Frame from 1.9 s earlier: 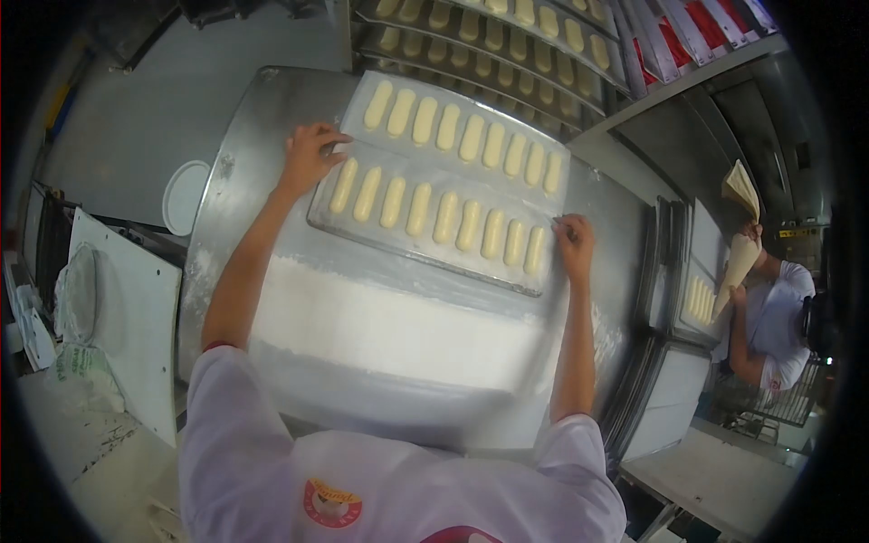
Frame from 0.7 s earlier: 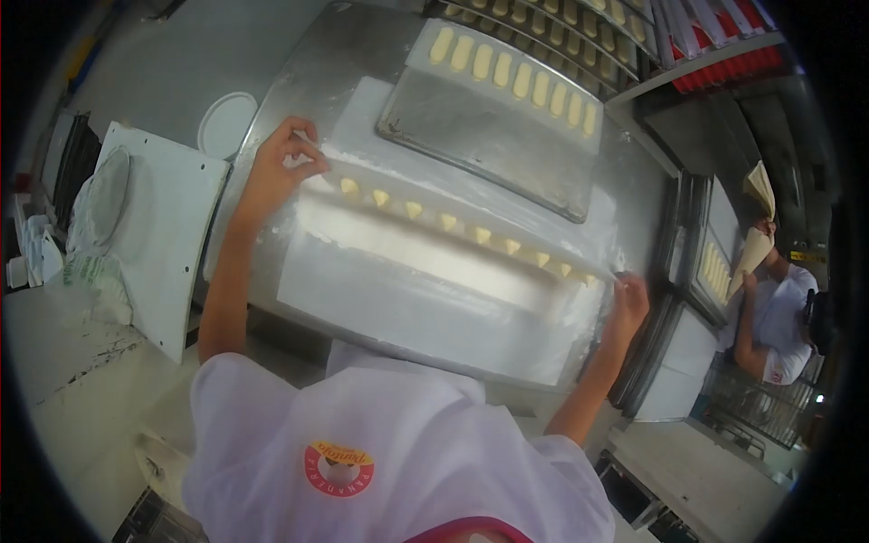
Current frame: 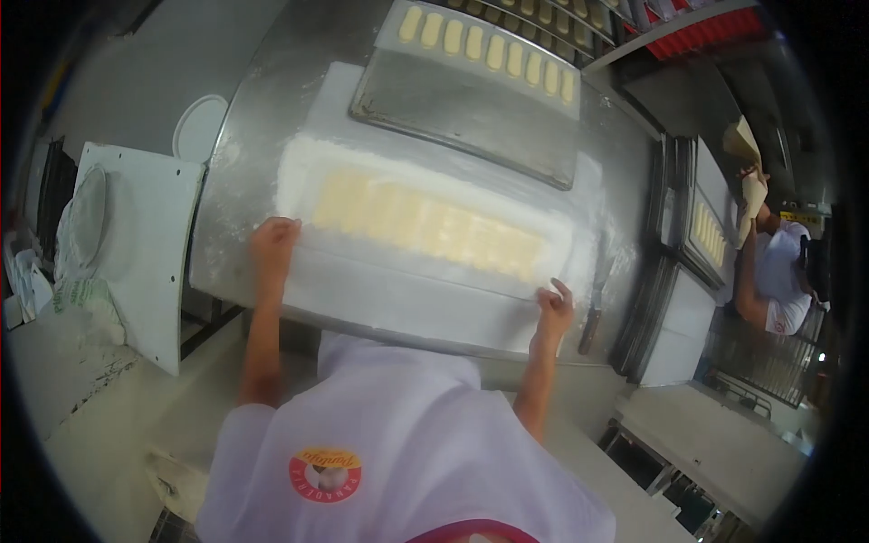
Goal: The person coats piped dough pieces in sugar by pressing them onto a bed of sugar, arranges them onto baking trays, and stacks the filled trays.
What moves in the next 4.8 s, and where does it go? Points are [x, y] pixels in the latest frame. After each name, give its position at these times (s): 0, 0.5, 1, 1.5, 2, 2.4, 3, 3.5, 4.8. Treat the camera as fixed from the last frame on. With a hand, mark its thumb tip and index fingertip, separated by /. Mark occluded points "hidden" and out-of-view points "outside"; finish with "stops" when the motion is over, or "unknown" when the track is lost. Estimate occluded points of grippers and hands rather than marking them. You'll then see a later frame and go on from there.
paper strip with piped dough fingers: [428, 228] [428, 225] [426, 225] [430, 225] [424, 222] [428, 226] [430, 235] [477, 91] outside
metal baking tray: [472, 95] [472, 95] [472, 95] [472, 95] [472, 95] [472, 95] [472, 95] [472, 95] outside
left hand: [298, 221]/[294, 229] [308, 191]/[301, 193] [301, 187]/[295, 188] [299, 188]/[293, 187] [306, 185]/[301, 185] [320, 163]/[314, 157] [274, 176]/[268, 174] [356, 69]/[352, 65] outside
right hand: [541, 289]/[551, 281] [548, 254]/[548, 256] [558, 259]/[560, 259] [566, 261]/[567, 259] [548, 255]/[549, 257] [553, 237]/[555, 239] [588, 264]/[594, 264] [604, 168]/[604, 165] [712, 147]/[702, 126]

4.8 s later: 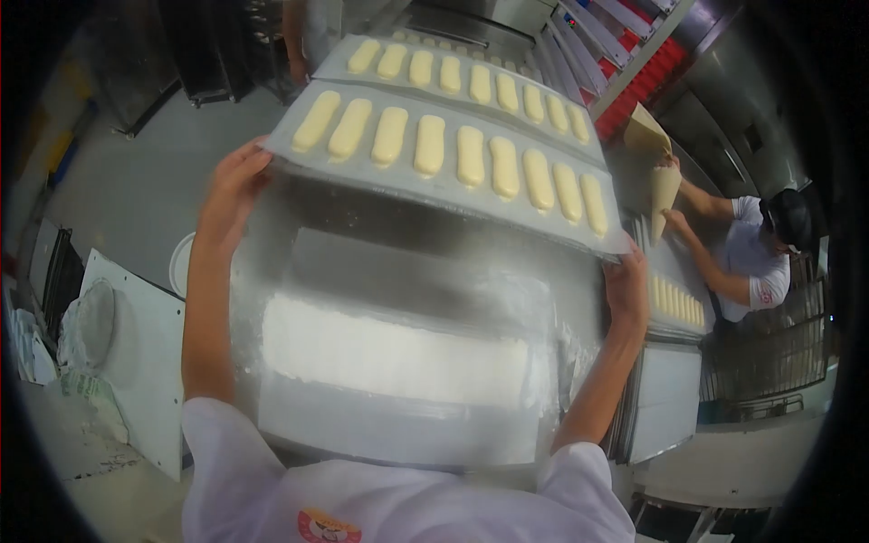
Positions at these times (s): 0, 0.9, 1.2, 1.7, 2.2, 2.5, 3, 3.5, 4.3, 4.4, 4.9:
paper strip with piped dough fingers: [459, 156] [468, 63] [455, 60] stops
metal baking tray: [459, 125] [471, 50] [457, 50] stops
left hand: [264, 155]/[279, 139] [356, 29]/[368, 33] [380, 98]/[370, 88] unknown
right hand: [621, 243]/[610, 226] [577, 215]/[581, 206] [569, 346]/[590, 328] unknown

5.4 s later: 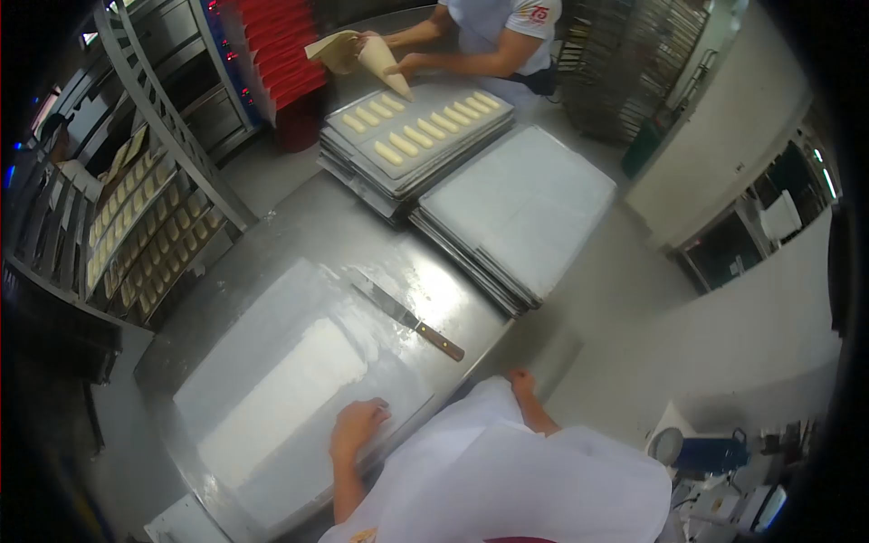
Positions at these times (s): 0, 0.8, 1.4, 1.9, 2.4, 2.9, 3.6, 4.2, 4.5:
left hand: [389, 416]/[385, 407] [458, 328]/[450, 316] [466, 319]/[445, 307] [471, 312]/[452, 313] [470, 310]/[456, 317] [468, 318]/[460, 318] stops
right hand: [515, 373]/[511, 373] [544, 324]/[541, 322] [541, 316]/[536, 313] [531, 328]/[530, 325] [539, 313]/[539, 311] [508, 279]/[507, 277] [493, 268]/[494, 267] [506, 273]/[506, 272] [525, 286]/[526, 286]

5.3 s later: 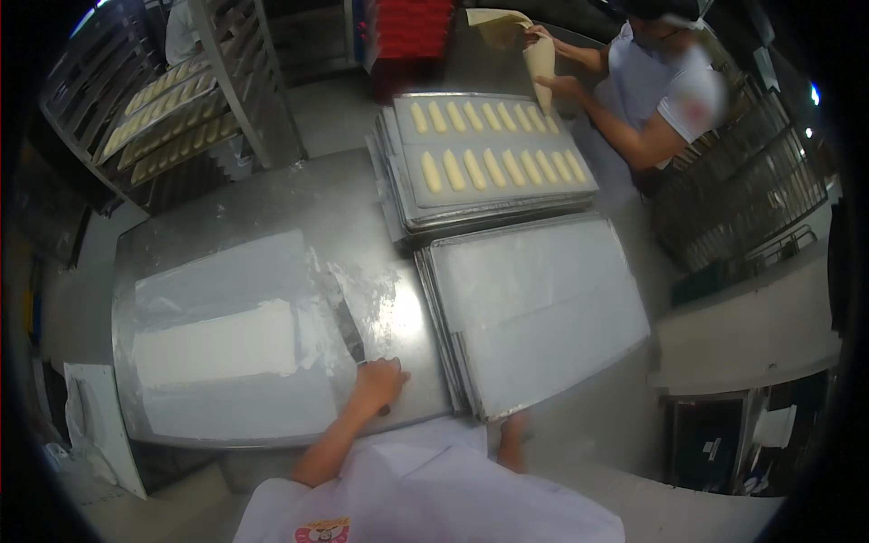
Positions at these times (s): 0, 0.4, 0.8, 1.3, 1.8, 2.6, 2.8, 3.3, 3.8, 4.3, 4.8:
metal baking tray: [492, 147] [492, 147] [491, 150] [488, 152] [494, 139] [451, 146] [361, 175] [209, 246] [216, 239] [216, 247] [216, 247]
paper strip with piped dough fingers: [482, 118] [482, 118] [482, 118] [482, 118] [482, 113] [440, 109] [348, 132] [200, 223] [206, 207] [230, 212] [228, 211]
paper strip with piped dough fingers: [504, 170] [504, 170] [504, 170] [504, 170] [503, 150] [452, 168] [337, 207] [189, 272] [201, 265] [196, 270] [196, 270]
left hand: [407, 376]/[395, 370] [399, 295]/[399, 287] [406, 211]/[412, 191] [407, 194]/[412, 185] [411, 156]/[413, 169] [328, 198]/[332, 189] [219, 252]/[228, 239] [128, 309]/[134, 302] [142, 293]/[141, 291] [151, 216]/[149, 207] [149, 211]/[147, 207]
right hand: [513, 399]/[515, 393] [620, 395]/[621, 394] [623, 233]/[621, 233] [596, 182]/[596, 185] [610, 162]/[608, 171] [598, 189]/[596, 197] [519, 207]/[521, 221] [270, 256]/[281, 262] [271, 261]/[288, 264] [267, 167]/[274, 166] [259, 165]/[261, 166]

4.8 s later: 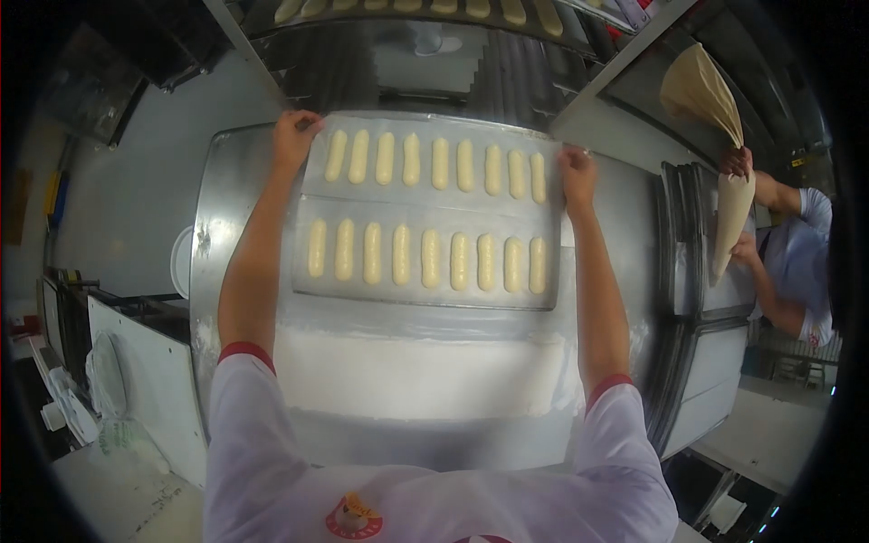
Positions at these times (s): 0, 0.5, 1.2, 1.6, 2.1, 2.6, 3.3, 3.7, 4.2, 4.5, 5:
paper strip with piped dough fingers: [439, 163] [424, 196] [381, 393] [389, 395] [394, 390] [388, 408] [385, 410] [386, 391] [386, 388] [385, 402] [393, 325]
left hand: [321, 123]/[315, 116] [268, 190]/[265, 183] [252, 394]/[247, 391] [270, 398]/[258, 391] [274, 378]/[268, 376] [254, 389]/[250, 384] [256, 385]/[252, 381] [268, 372]/[264, 370] [268, 351]/[262, 347] [260, 362]/[256, 360] [214, 281]/[212, 271]
right hand: [561, 153]/[561, 154] [589, 211]/[589, 208] [543, 410]/[544, 409] [523, 411]/[536, 397] [533, 383]/[536, 379] [549, 397]/[552, 395] [547, 402]/[549, 402] [529, 385]/[531, 384] [530, 361]/[535, 359] [536, 389]/[542, 388] [624, 299]/[619, 285]

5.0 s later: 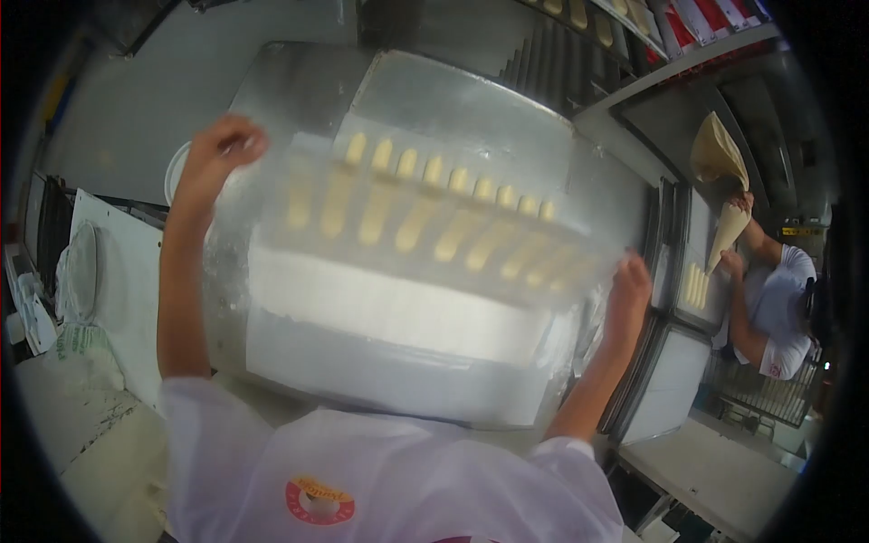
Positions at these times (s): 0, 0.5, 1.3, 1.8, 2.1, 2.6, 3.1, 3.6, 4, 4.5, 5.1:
paper strip with piped dough fingers: [429, 228] [468, 109] stops
paper strip with piped dough fingers: [448, 179] [448, 179] [447, 189] [447, 189] [427, 257] [395, 306] [395, 307] [398, 304] [398, 321] [398, 312] [395, 304]
left hand: [261, 147]/[259, 139] [357, 91]/[359, 83] [346, 126]/[344, 122] [327, 134]/[324, 128] [272, 206]/[267, 205] [249, 281]/[245, 279] [270, 302]/[264, 297] [277, 278]/[271, 276] [259, 289]/[257, 286] [267, 282]/[262, 278] [279, 272]/[274, 268]
right hand: [622, 263]/[619, 252] [573, 174]/[573, 170] [570, 200]/[574, 200] [576, 219]/[575, 218] [589, 291]/[595, 290] [553, 365]/[558, 364] [514, 361]/[526, 347] [523, 330]/[524, 332] [546, 349]/[548, 348] [532, 344]/[534, 343] [524, 334]/[524, 336]

